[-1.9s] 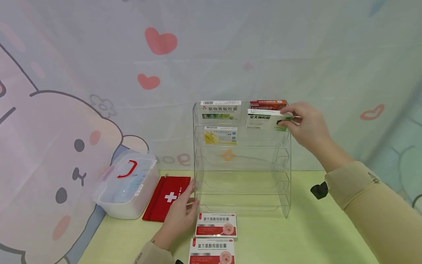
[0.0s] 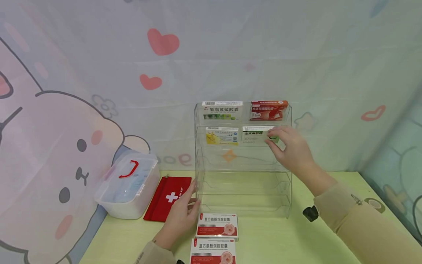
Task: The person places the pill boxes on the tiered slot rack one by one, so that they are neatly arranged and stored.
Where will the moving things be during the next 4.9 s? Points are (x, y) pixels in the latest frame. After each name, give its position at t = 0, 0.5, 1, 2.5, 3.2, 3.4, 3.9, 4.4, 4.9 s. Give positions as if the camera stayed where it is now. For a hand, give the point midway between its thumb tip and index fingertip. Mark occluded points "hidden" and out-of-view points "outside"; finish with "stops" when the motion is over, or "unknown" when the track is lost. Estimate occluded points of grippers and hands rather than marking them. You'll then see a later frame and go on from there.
red and white pill box: (218, 226) (218, 226) (218, 226) (218, 225) (217, 230) (218, 230) (218, 230) (223, 224) (226, 198)
right hand: (262, 139) (243, 171) (230, 199) (225, 219) (226, 221) (226, 222) (227, 222) (230, 212) (237, 192)

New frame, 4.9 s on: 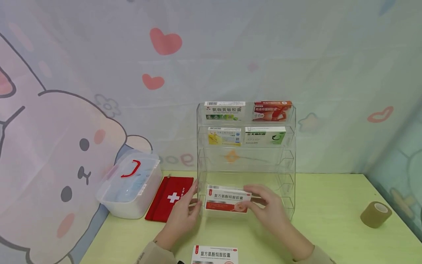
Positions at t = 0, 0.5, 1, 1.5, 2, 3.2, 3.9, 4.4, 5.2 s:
red and white pill box: (228, 199) (233, 160) (231, 147) (222, 154) (221, 158) stops
right hand: (239, 193) (244, 160) (241, 147) (232, 150) (230, 154) (232, 156) (229, 189) (225, 222) (224, 244)

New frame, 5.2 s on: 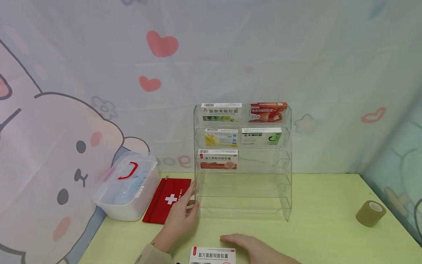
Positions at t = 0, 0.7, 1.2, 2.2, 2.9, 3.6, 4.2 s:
red and white pill box: (212, 257) (213, 257) (214, 258) (229, 233) (263, 171) (269, 146) (266, 153)
right hand: (222, 245) (223, 250) (224, 247) (240, 221) (275, 170) (279, 146) (274, 150)

